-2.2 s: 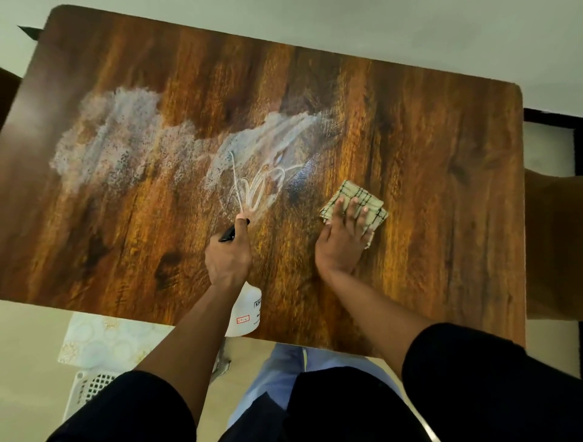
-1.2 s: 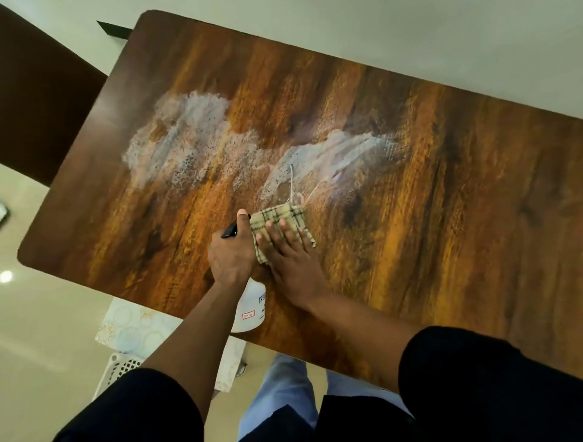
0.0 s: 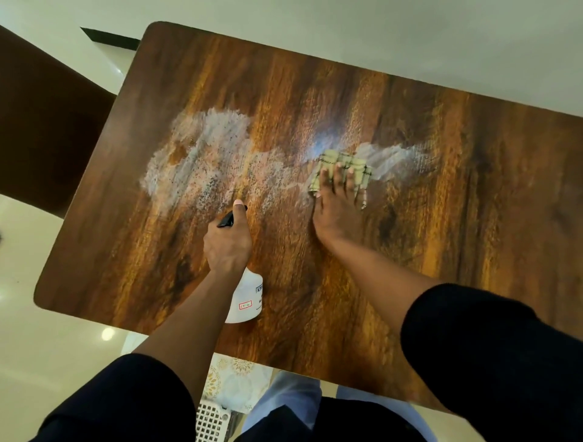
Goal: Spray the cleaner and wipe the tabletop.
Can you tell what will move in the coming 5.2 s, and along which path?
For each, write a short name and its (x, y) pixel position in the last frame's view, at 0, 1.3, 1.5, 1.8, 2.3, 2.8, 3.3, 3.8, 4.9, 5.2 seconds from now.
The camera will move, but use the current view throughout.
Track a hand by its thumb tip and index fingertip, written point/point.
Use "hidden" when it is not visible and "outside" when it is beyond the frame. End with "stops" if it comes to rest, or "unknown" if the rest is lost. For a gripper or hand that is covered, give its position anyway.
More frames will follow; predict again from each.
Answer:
checkered cloth: (340, 177) (400, 146) (363, 176) (413, 182) (385, 194) (450, 145) (387, 155) (324, 167) (303, 132) (229, 191)
white spray bottle with black nozzle: (243, 281) (301, 253) (313, 249) (334, 245) (351, 251) (340, 260) (307, 246) (278, 243) (206, 268) (187, 272)
left hand: (234, 196)/(237, 225) (315, 169)/(303, 200) (330, 165)/(316, 199) (353, 163)/(336, 196) (371, 169)/(346, 198) (353, 177)/(334, 205) (319, 166)/(320, 198) (286, 163)/(291, 194) (184, 194)/(205, 220) (153, 196)/(176, 224)
right hand: (317, 195)/(327, 167) (381, 166)/(389, 138) (348, 204)/(345, 177) (410, 210)/(402, 182) (377, 225)/(365, 199) (420, 161)/(434, 131) (380, 176)/(374, 151) (311, 194)/(308, 168) (290, 154)/(291, 126) (230, 221)/(214, 196)

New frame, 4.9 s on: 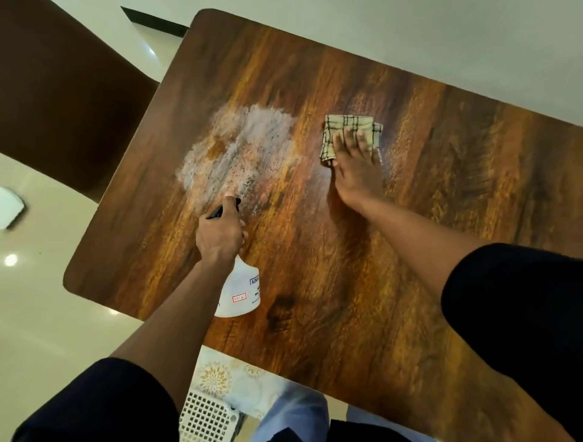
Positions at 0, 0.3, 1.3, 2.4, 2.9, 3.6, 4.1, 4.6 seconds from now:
checkered cloth: (352, 139) (267, 194) (199, 166) (256, 98) (271, 106) (298, 117) (310, 121) (238, 162)
white spray bottle with black nozzle: (237, 272) (218, 275) (172, 292) (180, 266) (205, 243) (228, 230) (232, 226) (210, 267)
left hand: (223, 194)/(239, 222) (193, 193)/(210, 223) (135, 214)/(150, 236) (147, 185)/(152, 204) (180, 162)/(198, 187) (216, 144)/(227, 177) (212, 143)/(236, 173) (186, 189)/(210, 216)
right hand: (335, 162)/(339, 132) (266, 226)/(252, 198) (203, 187)/(181, 163) (243, 121)/(236, 94) (265, 127)/(257, 104) (295, 140)/(286, 116) (306, 146)/(300, 119) (234, 193)/(225, 169)

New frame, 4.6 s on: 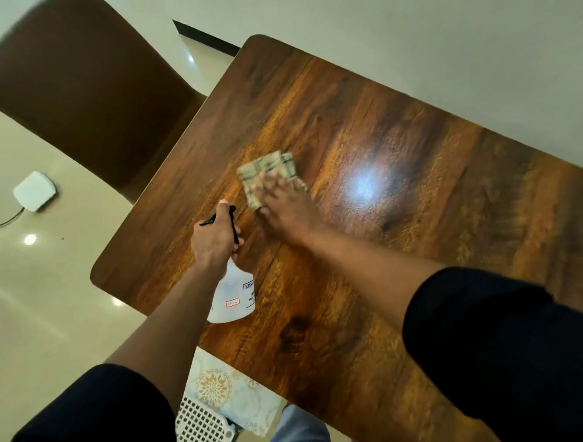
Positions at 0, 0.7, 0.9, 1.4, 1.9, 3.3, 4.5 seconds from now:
checkered cloth: (271, 180) (398, 198) (313, 236) (401, 204) (245, 225) (234, 123) (210, 201)
white spray bottle with black nozzle: (231, 278) (247, 311) (248, 317) (249, 310) (220, 292) (193, 266) (196, 294)
left hand: (220, 200)/(237, 228) (230, 231)/(240, 252) (232, 236)/(242, 259) (236, 231)/(251, 255) (199, 215)/(210, 237) (166, 190)/(174, 208) (164, 213)/(171, 236)
right hand: (263, 209)/(257, 184) (371, 216)/(384, 188) (296, 267)/(296, 238) (383, 224)/(390, 196) (242, 257)/(230, 234) (223, 146)/(221, 122) (210, 232)/(195, 214)

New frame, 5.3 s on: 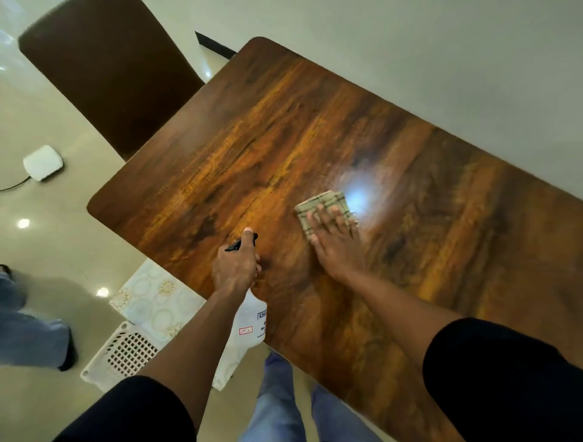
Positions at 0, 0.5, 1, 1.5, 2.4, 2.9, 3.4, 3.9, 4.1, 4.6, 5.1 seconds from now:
checkered cloth: (325, 215) (333, 282) (374, 319) (410, 352) (479, 404) outside outside outside outside (475, 418) (346, 390)
white spray bottle with black nozzle: (248, 305) (294, 358) (325, 392) (335, 389) (362, 407) outside outside outside outside outside outside
left hand: (240, 227)/(249, 253) (299, 269)/(293, 290) (338, 301)/(329, 325) (377, 309)/(357, 333) (441, 359)/(396, 359) (484, 389)/(442, 396) (536, 425)/outside (551, 418)/(514, 428) (540, 416)/(513, 441) (481, 385)/(463, 399) (307, 367)/(317, 378)
right hand: (315, 235)/(313, 210) (331, 316)/(319, 288) (365, 356)/(360, 322) (382, 370)/(394, 343) (455, 396)/(482, 382) outside outside outside outside outside/(461, 415) (348, 395)/(345, 369)

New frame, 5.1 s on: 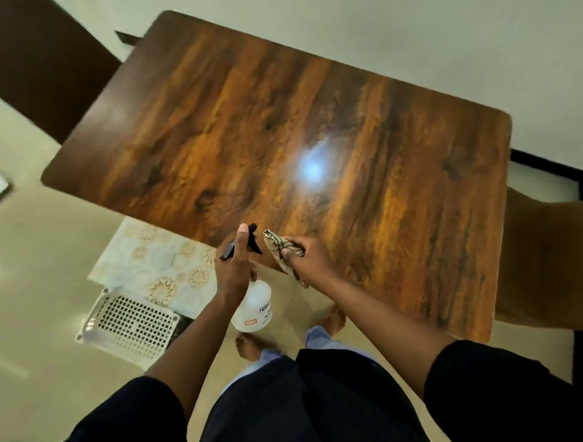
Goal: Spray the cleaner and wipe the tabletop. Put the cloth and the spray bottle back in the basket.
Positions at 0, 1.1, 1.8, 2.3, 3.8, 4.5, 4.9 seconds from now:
checkered cloth: (284, 252) (180, 309) (188, 324) (192, 321) (58, 304) (94, 307) (118, 313)
white spray bottle with black nozzle: (251, 292) (150, 322) (146, 338) (146, 329) stops
left hand: (243, 227)/(256, 241) (129, 323)/(123, 317) (125, 344)/(119, 340) (128, 329)/(116, 323) (10, 353)/(59, 335) (70, 325)/(74, 318) (105, 330)/(109, 330)
right hand: (285, 252)/(282, 239) (147, 314)/(158, 306) (156, 331)/(148, 316) (159, 329)/(152, 311) (47, 309)/(33, 308) (77, 297)/(94, 300) (106, 308)/(100, 303)

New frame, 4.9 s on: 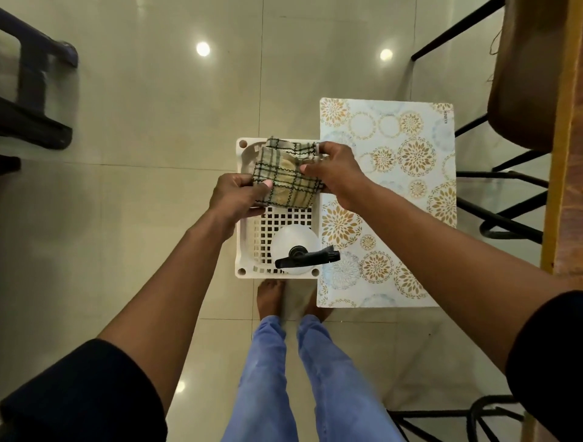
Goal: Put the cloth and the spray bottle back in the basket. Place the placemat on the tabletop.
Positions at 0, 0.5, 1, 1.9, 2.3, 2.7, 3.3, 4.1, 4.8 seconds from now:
white floral placemat: (387, 202) (387, 202) (387, 202) (387, 202) (387, 202) (391, 207) (412, 227) (436, 236) hidden
left hand: (269, 184)/(269, 185) (266, 188)/(254, 200) (260, 191)/(261, 162) (376, 228)/(383, 226) (343, 338)/(327, 350) (334, 280)/(327, 287) (365, 287)/(358, 273) (473, 362)/(452, 309) unknown
right hand: (301, 171)/(304, 156) (298, 173)/(300, 151) (299, 173)/(303, 155) (389, 242)/(389, 230) (379, 314)/(385, 324) (380, 292)/(379, 294) (388, 314)/(391, 309) (420, 353)/(422, 333) outside

